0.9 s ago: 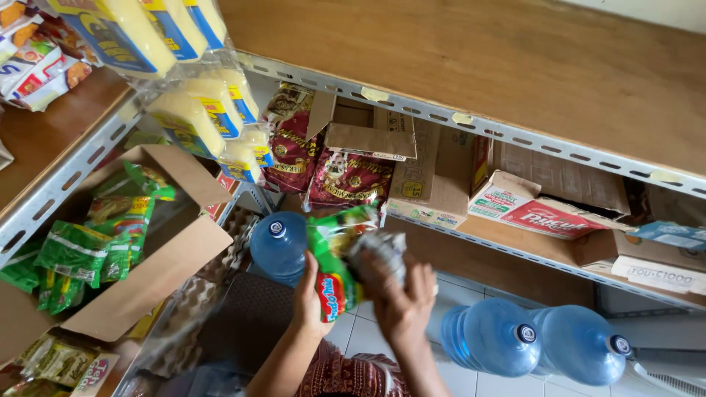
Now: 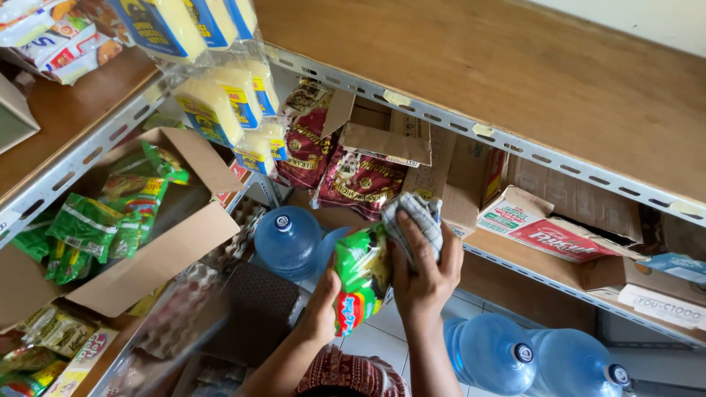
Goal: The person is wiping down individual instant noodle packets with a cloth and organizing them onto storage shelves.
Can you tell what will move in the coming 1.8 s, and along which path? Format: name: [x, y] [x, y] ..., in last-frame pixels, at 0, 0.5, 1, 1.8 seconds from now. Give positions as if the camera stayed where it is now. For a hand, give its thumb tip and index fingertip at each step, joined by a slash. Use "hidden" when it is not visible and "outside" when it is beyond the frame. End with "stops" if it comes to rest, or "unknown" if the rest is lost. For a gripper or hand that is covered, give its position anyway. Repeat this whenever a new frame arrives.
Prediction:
green instant noodle packet: [362, 278] [361, 263] [369, 252] [221, 234]
grey checked cloth: [415, 224] [413, 231] [401, 256] [271, 245]
left hand: [330, 273]/[354, 238] [324, 260]/[348, 244] [349, 265]/[322, 228] [243, 284]/[204, 231]
right hand: [391, 240]/[407, 217] [396, 246]/[410, 226] [369, 276]/[397, 248] [268, 265]/[263, 240]

